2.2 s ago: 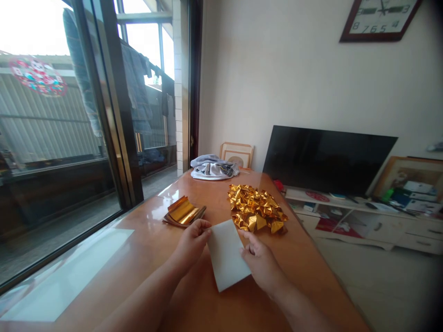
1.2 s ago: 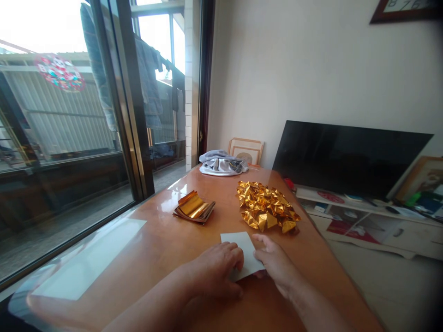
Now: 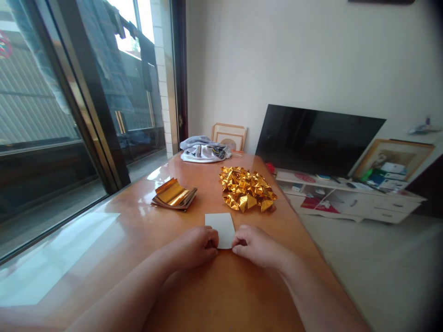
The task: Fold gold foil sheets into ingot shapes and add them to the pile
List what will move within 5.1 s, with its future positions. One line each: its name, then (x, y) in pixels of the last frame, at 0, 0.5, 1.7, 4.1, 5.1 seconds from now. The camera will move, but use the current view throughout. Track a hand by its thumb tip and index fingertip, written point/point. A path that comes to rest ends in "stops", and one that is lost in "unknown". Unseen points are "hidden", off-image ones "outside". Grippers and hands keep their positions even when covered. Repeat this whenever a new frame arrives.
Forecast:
left hand: (213, 253)/(215, 253) (208, 244)/(212, 246) (211, 245)/(211, 245) (225, 259)/(227, 259) (214, 269)/(209, 271)

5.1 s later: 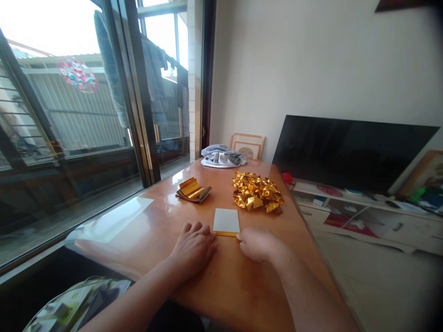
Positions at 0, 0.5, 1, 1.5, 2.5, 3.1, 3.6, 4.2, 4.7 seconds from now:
gold foil sheet with white back: (226, 222) (226, 222) (226, 222) (227, 222) (227, 221) (227, 220) (212, 219) (223, 219) (223, 222)
left hand: (217, 244)/(214, 247) (217, 240)/(213, 247) (215, 238)/(215, 244) (215, 237)/(214, 243) (219, 238)/(218, 243) (217, 236)/(219, 237) (215, 227)/(215, 231) (214, 234)/(216, 235) (212, 237)/(215, 240)
right hand: (242, 246)/(242, 249) (247, 237)/(248, 242) (233, 240)/(233, 242) (243, 239)/(243, 241) (243, 239)/(243, 242) (238, 234)/(235, 234) (218, 235)/(219, 236) (227, 222)/(228, 220) (231, 239)/(229, 242)

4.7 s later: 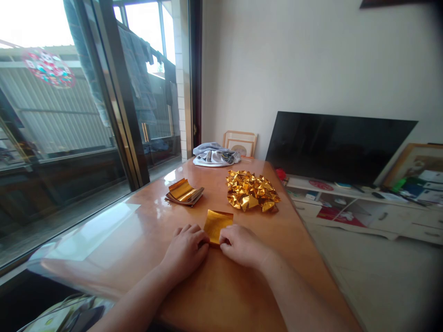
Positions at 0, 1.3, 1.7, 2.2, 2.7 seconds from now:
left hand: (206, 245)/(209, 247) (202, 240)/(204, 241) (197, 236)/(202, 236) (218, 259)/(222, 245) (222, 264)/(221, 246)

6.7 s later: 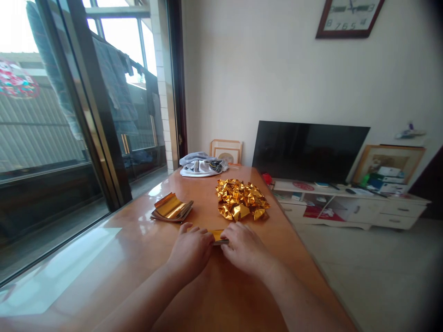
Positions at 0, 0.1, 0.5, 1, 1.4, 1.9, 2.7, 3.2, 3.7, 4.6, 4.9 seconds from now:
gold foil sheet with white back: (217, 236) (218, 236) (217, 236) (214, 234) (214, 235) (211, 233) (214, 224) (220, 234) (220, 242) stops
left hand: (211, 243)/(211, 250) (213, 243)/(214, 249) (214, 244)/(214, 252) (211, 245)/(212, 252) (201, 241)/(202, 248) (212, 239)/(206, 255) (203, 238)/(203, 240) (202, 245)/(205, 246) (207, 254)/(211, 257) (210, 253)/(213, 255) (211, 253)/(213, 256)
right hand: (225, 245)/(225, 243) (225, 244)/(224, 245) (228, 243)/(227, 247) (218, 247)/(219, 248) (225, 239)/(228, 246) (222, 237)/(224, 243) (211, 247)/(212, 249) (226, 227)/(221, 225) (227, 233)/(224, 226) (230, 252)/(226, 255) (229, 260)/(226, 254)

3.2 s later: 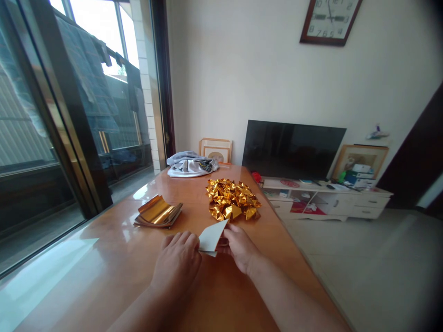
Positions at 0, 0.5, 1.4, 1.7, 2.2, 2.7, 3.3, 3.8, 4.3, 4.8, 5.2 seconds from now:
gold foil sheet with white back: (212, 239) (212, 247) stops
left hand: (193, 252)/(196, 253) (198, 262)/(203, 264) (202, 260)/(205, 262) (202, 260)/(205, 263) (197, 256)/(200, 256) (193, 255)/(196, 254) (196, 255)/(199, 256) (195, 255)/(199, 257) (193, 258)/(196, 256) (207, 264)/(214, 266) (208, 269)/(212, 268)
right hand: (218, 231)/(213, 229) (220, 237)/(216, 230) (223, 257)/(218, 260) (222, 266)/(219, 259) (222, 254)/(222, 257) stops

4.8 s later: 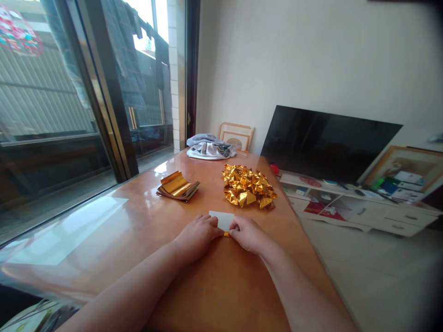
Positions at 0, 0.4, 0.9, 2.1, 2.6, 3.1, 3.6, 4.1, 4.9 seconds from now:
left hand: (217, 237)/(223, 241) (218, 242)/(222, 242) (222, 242)/(223, 242) (217, 248)/(219, 244) (203, 239)/(203, 245) (207, 233)/(202, 241) (220, 242)/(229, 242) (218, 233)/(224, 237) (220, 228)/(215, 235)
right hand: (234, 234)/(232, 233) (234, 233)/(233, 233) (241, 232)/(239, 233) (240, 256)/(234, 236) (242, 257)/(232, 234) (239, 251)/(233, 240) unknown

